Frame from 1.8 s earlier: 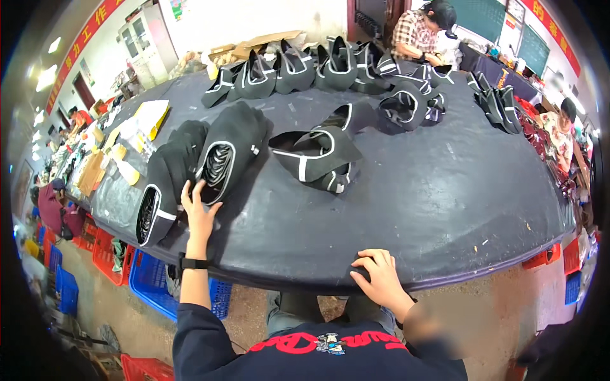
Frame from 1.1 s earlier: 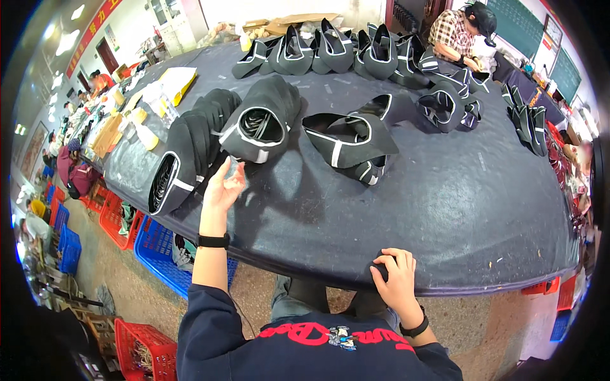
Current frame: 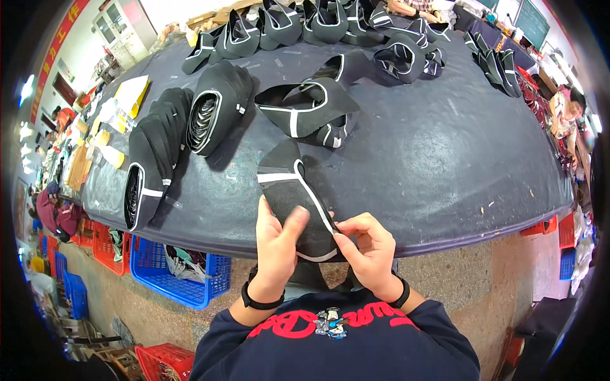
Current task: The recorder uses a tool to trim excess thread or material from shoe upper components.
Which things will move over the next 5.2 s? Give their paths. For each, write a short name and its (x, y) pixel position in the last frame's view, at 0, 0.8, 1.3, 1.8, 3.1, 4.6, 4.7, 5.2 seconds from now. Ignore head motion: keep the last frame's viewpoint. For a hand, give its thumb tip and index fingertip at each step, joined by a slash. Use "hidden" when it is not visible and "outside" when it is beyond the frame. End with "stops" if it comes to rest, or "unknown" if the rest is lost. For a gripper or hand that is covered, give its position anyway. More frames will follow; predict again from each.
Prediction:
black shoe upper with white trim: (295, 200) (298, 202) (301, 201) (302, 200) (313, 198) (302, 200) (301, 199) (303, 206)
left hand: (305, 209)/(291, 183) (317, 223)/(297, 196) (325, 226)/(307, 199) (317, 223)/(303, 197) (326, 227)/(322, 226) (327, 235)/(319, 241) (328, 236)/(321, 241) (306, 227)/(294, 222)
right hand: (336, 238)/(339, 225) (328, 241)/(334, 231) (331, 232)/(331, 234) (333, 238)/(326, 230) (330, 236)/(329, 233) (330, 241)/(339, 250) (331, 239)/(341, 250) (333, 246)/(331, 252)

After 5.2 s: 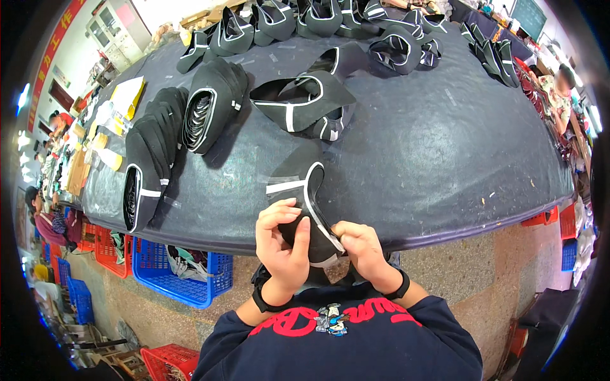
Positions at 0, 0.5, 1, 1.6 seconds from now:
black shoe upper with white trim: (301, 200) (300, 187) (216, 158) (204, 132)
left hand: (304, 221)/(291, 217) (301, 240)/(263, 201) (175, 187)/(167, 151) (173, 150)/(181, 149)
right hand: (332, 240)/(331, 246) (303, 263)/(306, 254) (331, 241)/(330, 237) (326, 239)/(327, 237)

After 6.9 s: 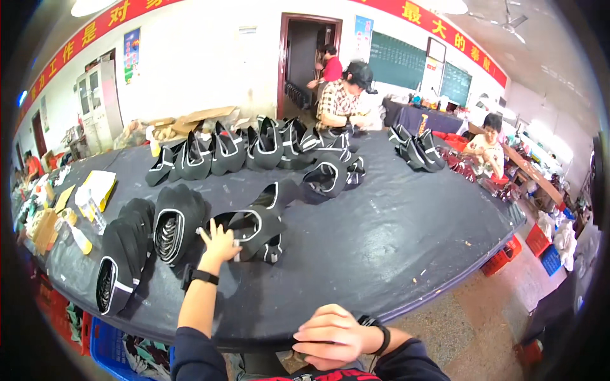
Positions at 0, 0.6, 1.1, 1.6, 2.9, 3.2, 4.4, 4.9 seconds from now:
black shoe upper with loose white trim: (245, 231) (278, 281) (273, 278) (275, 292) (288, 310) (282, 308) (278, 272) (275, 273)
left hand: (238, 250)/(229, 235) (269, 297)/(268, 275) (286, 314)/(284, 294) (270, 305)/(273, 291) (311, 341)/(313, 324) (299, 339)/(304, 316) (276, 277)/(290, 288) (291, 281)/(282, 301)
right hand: (305, 352)/(296, 346) (268, 322)/(269, 315) (291, 286)/(299, 282) (291, 306)/(284, 290) (327, 313)/(325, 307) (320, 317)/(311, 308) (304, 330)/(303, 332) (314, 323)/(313, 324)

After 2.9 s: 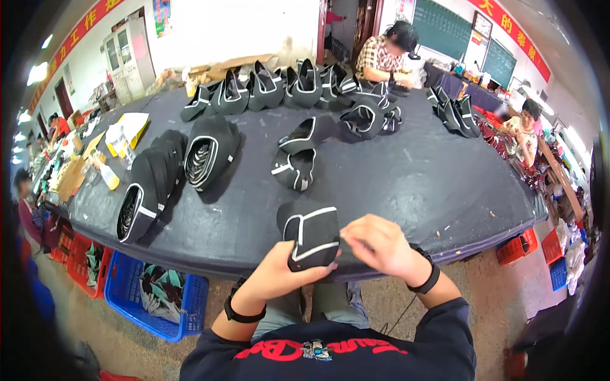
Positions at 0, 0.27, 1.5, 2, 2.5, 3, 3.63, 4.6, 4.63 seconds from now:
black shoe upper with loose white trim: (310, 233) (304, 231) (305, 195) (301, 197) (312, 208) (316, 216) (317, 237) (325, 241) (325, 241)
left hand: (328, 271)/(334, 253) (317, 266)/(325, 243) (302, 201)/(315, 215) (317, 207)/(305, 228) (314, 205)/(330, 217) (323, 237)/(311, 196) (325, 250)/(335, 232) (329, 254)/(336, 248) (329, 253)/(337, 248)
right hand: (349, 243)/(348, 234) (341, 247)/(334, 233) (323, 259)/(321, 261) (334, 256)/(333, 257) (348, 234)/(351, 227) (347, 248)/(343, 233) (346, 262)/(348, 256) (355, 222)/(359, 217) (354, 222)/(358, 218)

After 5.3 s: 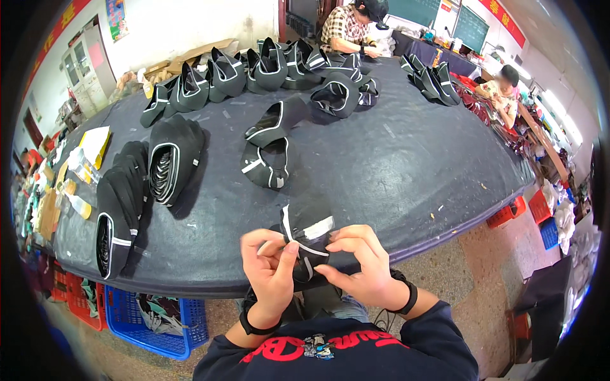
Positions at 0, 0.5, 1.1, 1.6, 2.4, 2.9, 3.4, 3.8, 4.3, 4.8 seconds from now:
black shoe upper with loose white trim: (305, 233) (303, 250) (311, 258) (310, 257) (308, 256) (317, 244) (316, 246) (312, 237) (302, 229) (310, 246)
left hand: (290, 242)/(272, 226) (312, 246)/(312, 236) (300, 239)/(304, 236) (310, 241)/(309, 237) (303, 236)/(302, 236) (307, 216)/(307, 218) (308, 202)/(308, 206) (300, 197)/(302, 201) (307, 221)/(297, 187) (309, 244)/(302, 224)
right hand: (322, 265)/(334, 251) (325, 259)/(327, 256) (323, 243)/(317, 223) (315, 230)/(316, 227) (317, 247)/(323, 239) (317, 255)/(326, 258) (321, 240)/(323, 234) (326, 253)/(315, 245) (323, 254)/(312, 251) (324, 219)/(318, 210)

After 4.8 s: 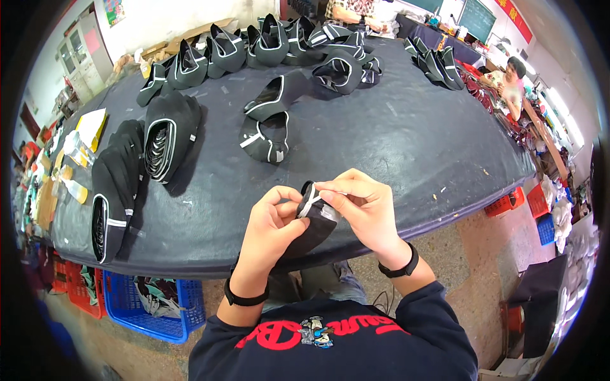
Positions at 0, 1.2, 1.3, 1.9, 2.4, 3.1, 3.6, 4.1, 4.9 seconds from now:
black shoe upper with loose white trim: (311, 223) (299, 245) (298, 241) (305, 247) (306, 251) (301, 249) (300, 249) (304, 252) (309, 253)
left hand: (309, 220)/(302, 199) (312, 249)/(293, 258) (312, 254)/(292, 262) (303, 270)/(281, 270) (285, 279)/(271, 269) (307, 263)/(290, 258) (323, 280)/(305, 263) (327, 282)/(320, 260) (314, 245)/(317, 234)
right hand: (325, 193)/(319, 184) (313, 232)/(319, 229) (313, 232)/(318, 230) (317, 215)/(311, 216) (318, 248)/(320, 247) (331, 242)/(322, 225) (335, 269)/(326, 249) (333, 254)/(335, 248) (326, 245)/(330, 237)

